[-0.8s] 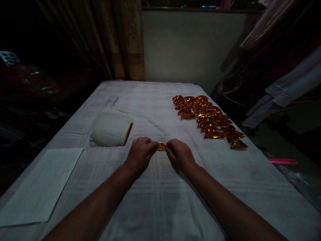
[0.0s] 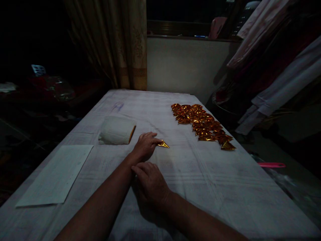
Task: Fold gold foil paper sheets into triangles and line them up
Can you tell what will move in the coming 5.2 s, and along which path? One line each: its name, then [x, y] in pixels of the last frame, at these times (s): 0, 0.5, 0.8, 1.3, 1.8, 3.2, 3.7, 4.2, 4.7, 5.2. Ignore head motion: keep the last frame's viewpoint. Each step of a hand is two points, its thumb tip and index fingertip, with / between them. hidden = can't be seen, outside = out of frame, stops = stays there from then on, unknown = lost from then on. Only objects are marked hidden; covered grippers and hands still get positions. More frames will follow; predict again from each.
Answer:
left hand: [157, 143]/[162, 142] [156, 143]/[161, 142] [155, 143]/[160, 142] [156, 145]/[160, 143] [156, 153]/[159, 145] [158, 142]/[157, 145] [158, 149]/[161, 148] [158, 153]/[162, 147] [155, 156]/[160, 150] [158, 149]/[157, 147]
right hand: [136, 183]/[127, 169] [135, 189]/[127, 182] [161, 153]/[160, 141] [161, 154]/[163, 142] [160, 152]/[162, 141] [166, 146]/[163, 143] [169, 143]/[169, 143] [164, 155]/[166, 143] [163, 155]/[166, 143] [166, 149]/[166, 143]

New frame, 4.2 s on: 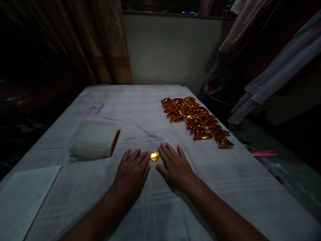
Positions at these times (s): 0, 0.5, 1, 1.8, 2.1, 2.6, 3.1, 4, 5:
folded gold foil triangle: [154, 156] [153, 155] [152, 154] [152, 153] [153, 153] [153, 152] [152, 150] [152, 154] [151, 154]
left hand: [148, 164]/[152, 155] [145, 169]/[150, 160] [149, 158]/[147, 156] [147, 154]/[148, 152] [147, 154]/[147, 152] [148, 155]/[148, 152] [144, 153]/[146, 150] [145, 153]/[145, 156] [145, 152]/[145, 159]
right hand: [156, 165]/[157, 149] [155, 165]/[157, 148] [157, 157]/[157, 149] [161, 153]/[158, 154] [161, 153]/[157, 154] [160, 154]/[156, 151] [159, 153]/[153, 151] [159, 152]/[154, 154] [158, 154]/[154, 159]

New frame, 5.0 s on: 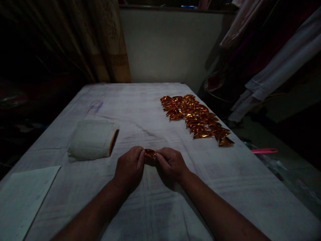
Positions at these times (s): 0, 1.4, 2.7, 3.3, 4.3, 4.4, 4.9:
folded gold foil triangle: [150, 154] [199, 139] [199, 136] stops
left hand: [143, 152]/[144, 158] [145, 153]/[143, 164] [123, 141]/[123, 134] [95, 135]/[82, 127] [107, 140]/[109, 134] [111, 143]/[111, 136] [102, 143]/[96, 135]
right hand: [157, 153]/[153, 158] [205, 140]/[203, 141] [185, 142]/[180, 142] [178, 146]/[174, 146] stops

